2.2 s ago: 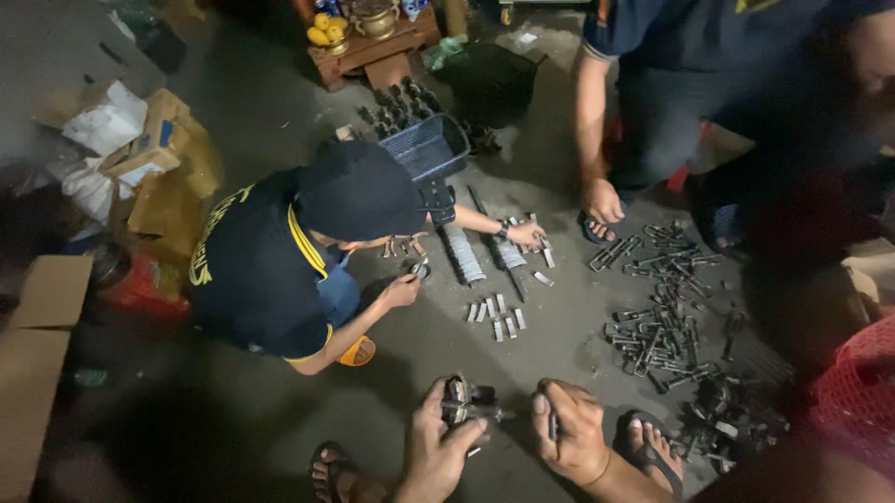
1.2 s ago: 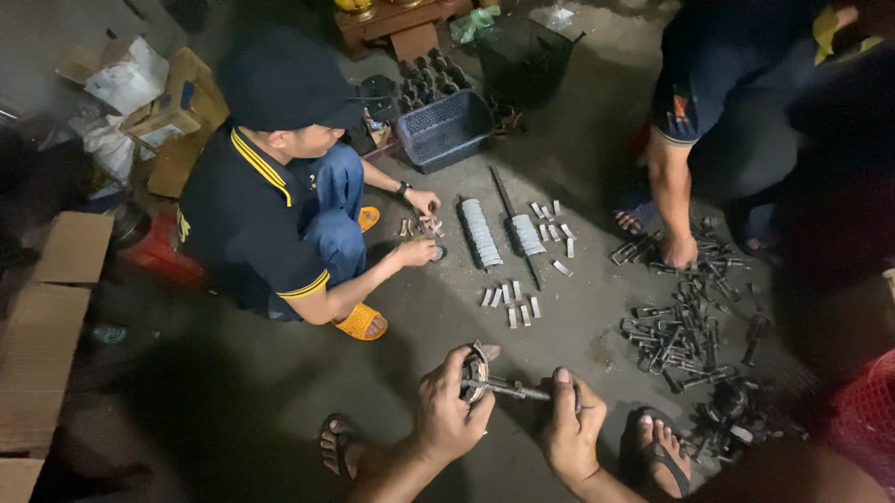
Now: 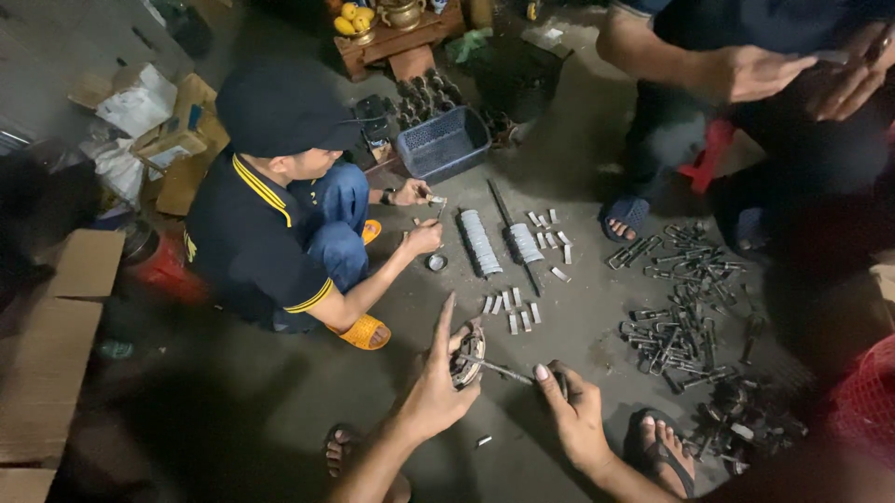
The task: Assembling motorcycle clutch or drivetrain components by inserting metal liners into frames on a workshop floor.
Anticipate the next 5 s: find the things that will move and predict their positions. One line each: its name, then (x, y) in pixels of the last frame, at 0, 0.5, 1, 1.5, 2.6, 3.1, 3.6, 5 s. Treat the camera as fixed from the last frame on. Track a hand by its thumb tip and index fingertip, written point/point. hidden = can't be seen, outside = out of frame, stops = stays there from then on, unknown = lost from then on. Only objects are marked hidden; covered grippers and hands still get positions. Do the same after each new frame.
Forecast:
clutch shoe assembly with screw clamp: (478, 359) (479, 356) (500, 362) (496, 361) (499, 328) (680, 341) hidden hidden
dark metal tightening tool: (559, 383) (541, 398) (566, 404) (563, 396) (570, 378) hidden hidden hidden
left hand: (473, 379)/(444, 296) (478, 373)/(443, 294) (460, 339)/(479, 319) (463, 335)/(478, 318) (421, 325)/(462, 318) (464, 394)/(438, 407) (414, 399)/(407, 401) (426, 249)/(422, 247)
right hand: (541, 372)/(545, 388) (527, 383)/(522, 400) (551, 385)/(573, 420) (543, 381)/(550, 405) (545, 380)/(548, 377) (705, 349)/(732, 360) (732, 410)/(733, 420) (650, 366)/(645, 360)

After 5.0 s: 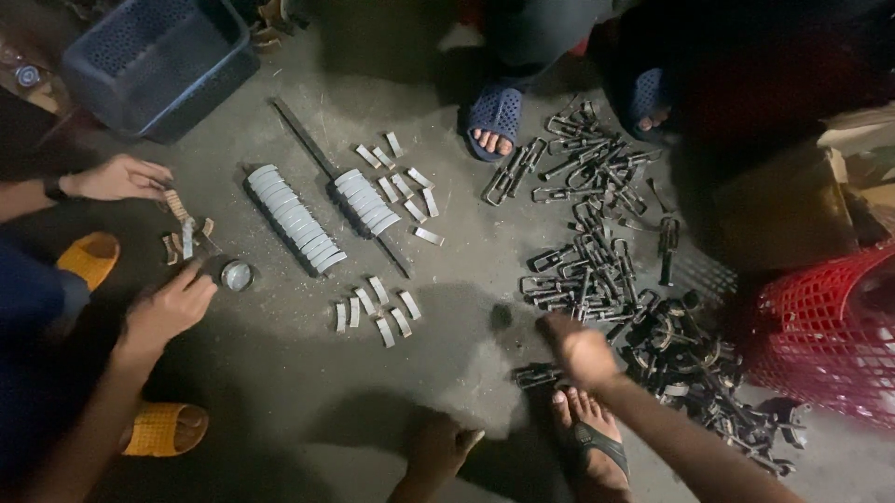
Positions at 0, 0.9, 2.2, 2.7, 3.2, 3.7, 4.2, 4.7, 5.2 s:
dark metal tightening tool: hidden hidden hidden (473, 279) (505, 371) (487, 368) (482, 370) (484, 368) (450, 246)
metal clamp frame with long bolt: (543, 372) (512, 385) (410, 384) (408, 363) (428, 368) stops
curved liner with gray coating: hidden hidden (382, 221) (427, 294) (471, 365) (457, 368) stops
left hand: (203, 292)/(196, 291) (501, 406)/(479, 364) (435, 384)/(431, 375) (401, 374)/(401, 366) (425, 372)/(429, 378) (434, 375)/(432, 374) stops
right hand: (573, 341)/(566, 332) (566, 391)/(559, 369) (391, 259)/(375, 248) (450, 296)/(456, 288) (497, 354)/(493, 359) (470, 378)/(473, 366) (492, 375)/(478, 349) (486, 380)/(485, 339) (446, 262)/(451, 238)

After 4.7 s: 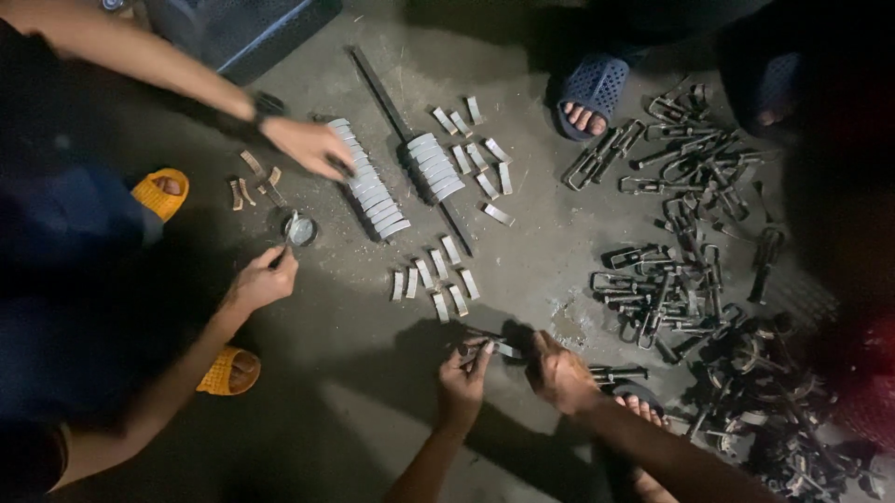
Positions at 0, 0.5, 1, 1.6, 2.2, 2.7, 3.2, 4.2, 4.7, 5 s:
dark metal tightening tool: (533, 356) (519, 225) (544, 331) (547, 380) (534, 372) (537, 372) hidden hidden (548, 358) (545, 357)
curved liner with gray coating and tan back: (498, 214) (495, 219) (506, 309) (511, 358) (503, 347) stops
dark metal clutch shoe: hidden hidden hidden hidden hidden hidden (726, 264) (604, 288) (522, 357) (520, 344)
right hand: (533, 368)/(539, 326) (512, 241)/(521, 217) (535, 320)/(524, 318) (529, 360)/(523, 366) (523, 348)/(520, 361) (525, 349)/(523, 363) (688, 314)/(698, 303) (592, 374)/(597, 365) (540, 366)/(547, 355) (544, 366)/(540, 347)

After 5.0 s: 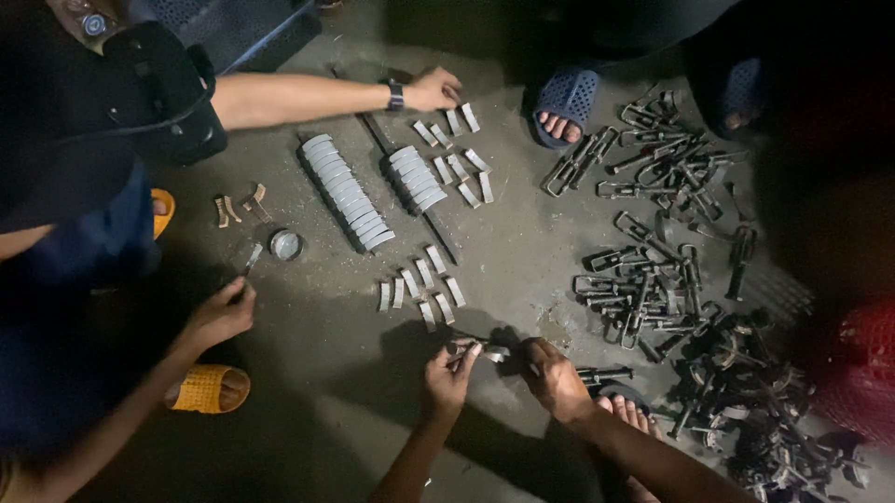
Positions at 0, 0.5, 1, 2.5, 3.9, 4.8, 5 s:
dark metal tightening tool: (529, 362) hidden hidden hidden hidden outside outside
metal clamp frame with long bolt: (467, 348) (469, 346) (468, 354) (485, 358) outside outside outside
curved liner with gray coating: (494, 355) (487, 352) (478, 356) hidden outside outside outside
curved liner with gray coating and tan back: (491, 351) hidden hidden hidden outside outside outside
dark metal clutch shoe: (503, 349) (493, 347) (491, 345) (468, 352) outside outside outside
left hand: (474, 353)/(474, 346) (476, 356)/(473, 344) (478, 359)/(476, 345) (496, 352)/(469, 334) outside outside outside
right hand: (527, 371)/(523, 352) (508, 373)/(505, 345) (499, 374)/(496, 351) (511, 379)/(509, 355) outside outside outside

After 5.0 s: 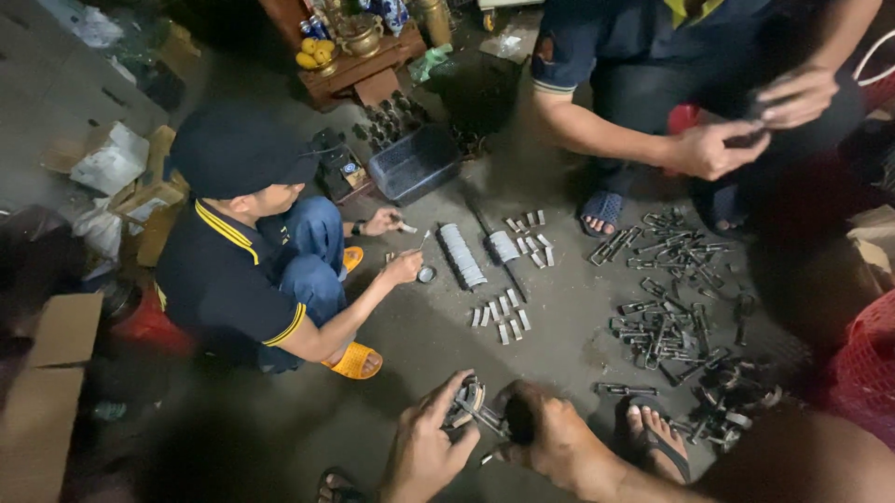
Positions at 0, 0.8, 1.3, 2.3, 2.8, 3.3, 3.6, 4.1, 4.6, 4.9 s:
metal clamp frame with long bolt: (485, 416) (480, 411) (479, 409) (478, 406) (476, 410) (489, 420) (488, 435) (485, 438) (494, 450) (497, 455)
curved liner with gray coating: (477, 398) (466, 392) (467, 391) (461, 390) (459, 394) (474, 401) (473, 407) (472, 417) (470, 427) (470, 429)
curved liner with gray coating and tan back: (473, 395) (462, 391) (462, 390) (457, 389) (455, 393) (470, 400) (470, 406) (469, 414) (469, 423) (469, 425)
left hand: (471, 424)/(464, 370) (463, 417)/(449, 362) (463, 417)/(449, 359) (457, 411)/(447, 362) (454, 415)/(444, 363) (466, 419)/(456, 368) (467, 431)/(468, 379) (463, 426)/(464, 377) (472, 437)/(474, 390) (473, 439)/(476, 392)
right hand: (498, 447)/(501, 406) (503, 446)/(514, 430) (511, 432)/(523, 441) (517, 437)/(521, 418) (507, 419)/(519, 447) (507, 462)/(513, 432) (498, 486)/(516, 482) (502, 410)/(516, 411) (487, 402)/(490, 415) (489, 404)/(495, 418)

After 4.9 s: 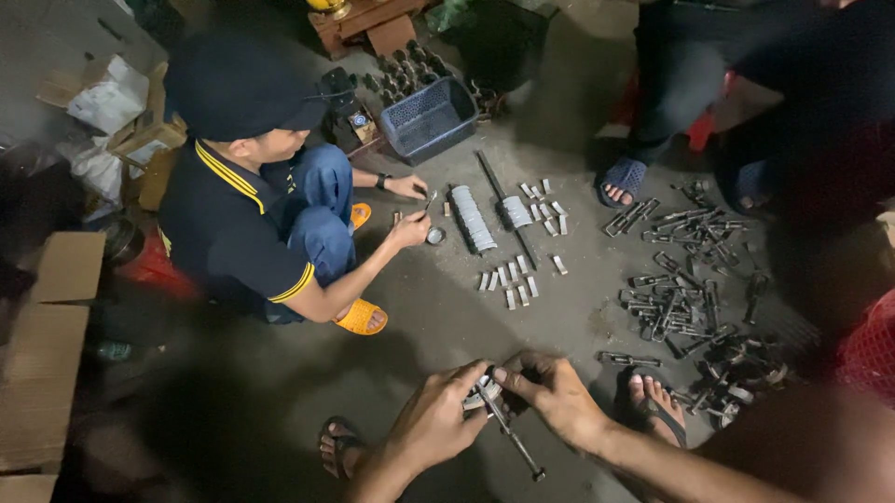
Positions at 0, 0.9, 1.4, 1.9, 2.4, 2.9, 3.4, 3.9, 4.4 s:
dark metal tightening tool: hidden (519, 415) (519, 414) (519, 413) (519, 411) (514, 416) (515, 416) (517, 416) (535, 384)
metal clamp frame with long bolt: (508, 426) (491, 399) (501, 381) (499, 384) (494, 395) (490, 396) (489, 418) (491, 400) (500, 366)
curved liner with gray coating: (481, 400) (483, 380) (478, 380) (480, 382) (482, 375) (480, 378) hidden hidden hidden
curved liner with gray coating and tan back: (480, 395) (479, 377) (477, 376) (477, 377) (477, 372) (476, 376) hidden hidden hidden
dark metal clutch shoe: (482, 386) (472, 376) (477, 368) (477, 370) (470, 375) (471, 376) (474, 390) (466, 385) (469, 349)
left hand: (483, 410)/(488, 362) (475, 400)/(476, 348) (465, 394)/(464, 364) (464, 397)/(460, 372) (482, 397)/(470, 339) (476, 395)/(472, 347) (474, 406)/(487, 363) (474, 396)/(479, 347) (475, 358)/(474, 309)
right hand: (501, 375)/(505, 389) (495, 428)/(505, 426) (508, 402)/(518, 425) (509, 406)/(517, 428) (507, 422)/(521, 409) (499, 432)/(507, 425) (502, 461)/(510, 446) (500, 438)/(519, 429) (597, 367)/(594, 347)

